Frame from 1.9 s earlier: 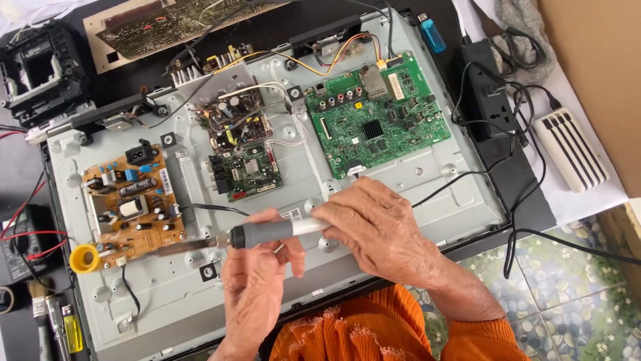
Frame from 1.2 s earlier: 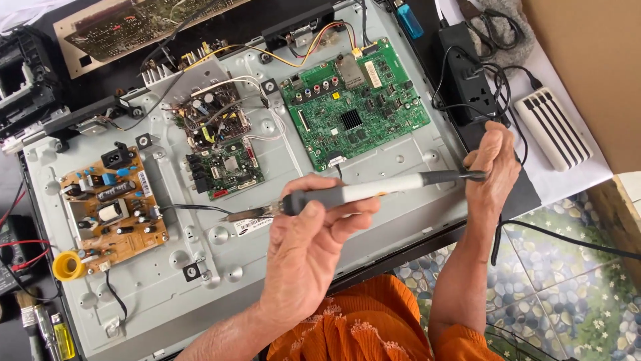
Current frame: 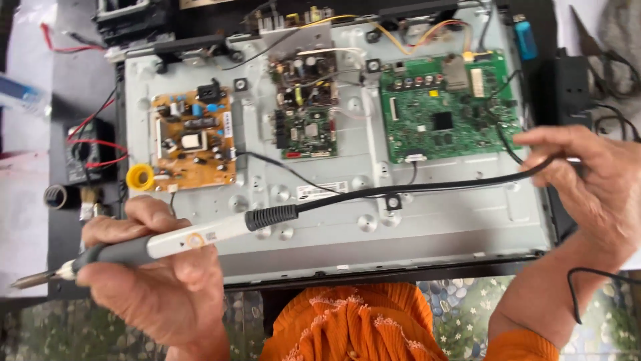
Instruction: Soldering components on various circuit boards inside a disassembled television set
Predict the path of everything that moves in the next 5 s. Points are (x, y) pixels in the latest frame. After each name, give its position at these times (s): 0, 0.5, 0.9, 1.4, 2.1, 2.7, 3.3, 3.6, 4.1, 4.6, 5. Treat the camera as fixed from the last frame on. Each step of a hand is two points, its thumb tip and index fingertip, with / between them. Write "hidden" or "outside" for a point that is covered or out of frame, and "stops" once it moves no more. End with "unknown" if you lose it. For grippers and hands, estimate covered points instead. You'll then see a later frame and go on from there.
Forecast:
white and grey soldering iron: (166, 244) (240, 206) (375, 188) (465, 71) (449, 64) (453, 67) (447, 71) (455, 67) outside (315, 19) (320, 15)
left hand: (97, 274)/(129, 234) (200, 202)/(218, 205) (337, 183)/(349, 181) (377, 215)/(378, 191) (295, 158)/(287, 114) (295, 155)/(287, 114) (291, 147)/(277, 98) (300, 142)/(282, 87) (309, 160)/(288, 85) stops
right hand: (545, 160)/(521, 134) (491, 177)/(541, 201) (380, 231)/(374, 156) (442, 64)/(404, 55) (394, 64)/(392, 57) (397, 63)/(394, 61) (393, 66)/(392, 61) (402, 57)/(403, 42) outside (287, 33)/(278, 12) (290, 36)/(281, 16)

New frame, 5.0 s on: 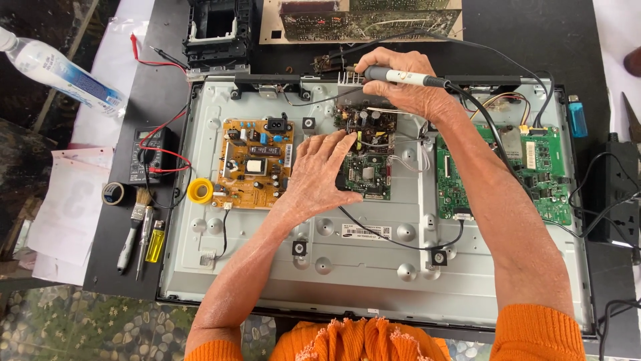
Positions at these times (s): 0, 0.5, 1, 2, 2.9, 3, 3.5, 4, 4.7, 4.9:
white and grey soldering iron: (396, 76) (400, 72) (493, 70) (371, 153) (340, 157) (333, 156) (338, 148) stops
left hand: (359, 201)/(354, 136) (366, 206)/(354, 136) (364, 205)/(354, 137) (238, 204)/(253, 200) (287, 203)/(256, 181) stops
right hand: (364, 89)/(359, 72) (365, 78)/(362, 66) (428, 52)/(423, 29) (326, 170)/(325, 154) (309, 176)/(310, 164) (301, 175)/(304, 163) (307, 164)/(309, 149) stops

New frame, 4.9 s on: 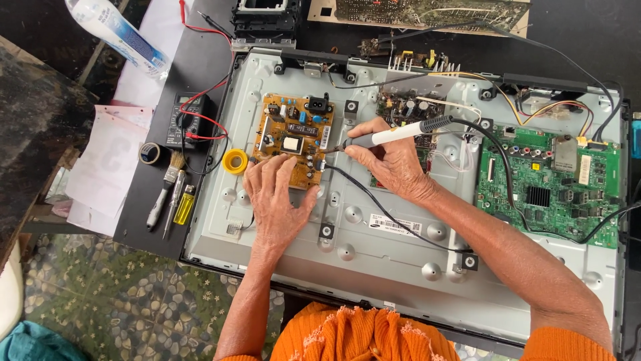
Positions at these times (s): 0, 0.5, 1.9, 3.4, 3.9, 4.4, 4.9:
white and grey soldering iron: (382, 137) (385, 133) (384, 132) (361, 131) (365, 131) (375, 134) (488, 128)
right hand: (348, 148)/(350, 134) (352, 143)/(354, 129) (350, 141)/(353, 129) (331, 143)/(332, 130) (335, 144)/(336, 131) (342, 145)/(344, 132) (435, 137)/(433, 122)

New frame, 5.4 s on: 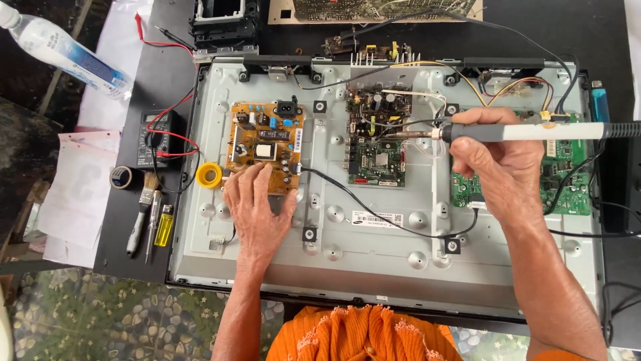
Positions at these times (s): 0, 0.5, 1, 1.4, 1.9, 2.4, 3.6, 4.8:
white and grey soldering iron: (517, 132) (600, 110) outside outside (617, 161) (638, 148) (614, 121) outside
left hand: (295, 188)/(270, 168) (304, 191)/(275, 165) (304, 188)/(279, 167) (304, 191)/(279, 169) (297, 184)/(275, 166) (323, 152)/(313, 133) (342, 127)/(340, 114) (369, 152)/(358, 133)
right hand: (458, 138)/(461, 121) (543, 107)/(528, 101) outside outside (561, 163)/(540, 161) (583, 141)/(560, 133) (569, 103)/(548, 99) (631, 99)/(610, 112)

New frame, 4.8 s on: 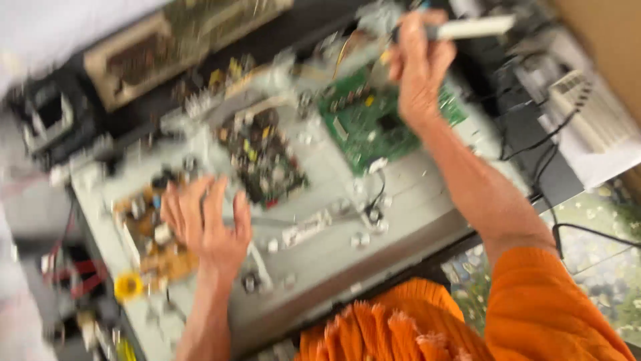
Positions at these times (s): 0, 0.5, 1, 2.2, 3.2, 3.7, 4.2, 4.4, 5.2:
white and grey soldering iron: (453, 30) (506, 11) (476, 10) (451, 13) (468, 4) (472, 3) (455, 10) (413, 27) (399, 25)
left hand: (244, 193)/(228, 180) (243, 199)/(230, 187) (251, 199)/(240, 190) (248, 195)/(239, 189) (249, 194)/(242, 188) (224, 201)/(168, 190) (177, 198)/(128, 183) (204, 184)/(176, 147) (259, 181)/(246, 168)
right hand: (416, 18)/(413, 33) (461, 7)/(448, 9) (439, 13)/(434, 21) (419, 18)/(418, 25) (437, 10)/(434, 18) (440, 9)/(436, 13) (409, 13)/(406, 13) (365, 42)/(363, 34) (365, 52)/(367, 59)

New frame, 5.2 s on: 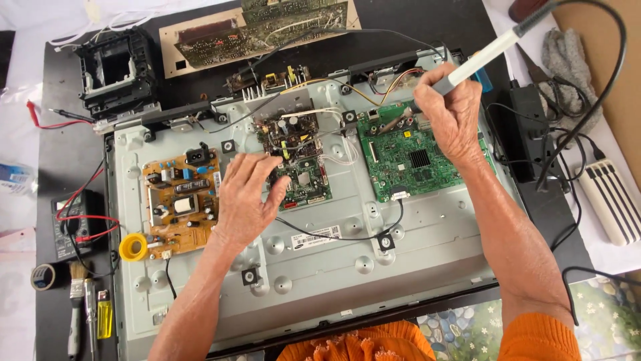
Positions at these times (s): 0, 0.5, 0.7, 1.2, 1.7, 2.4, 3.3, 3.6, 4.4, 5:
white and grey soldering iron: (460, 74) (471, 92) (449, 112) (448, 110) (448, 105) (449, 109) stops
left hand: (287, 176)/(279, 160) (284, 177)/(275, 161) (285, 180)/(275, 163) (292, 199)/(272, 162) (292, 200)/(270, 162) (288, 201)/(269, 164) (289, 199)/(271, 162) (292, 201)/(272, 161) stops
right hand: (421, 89)/(421, 96) (424, 100)/(420, 106) (409, 121)/(407, 129) stops

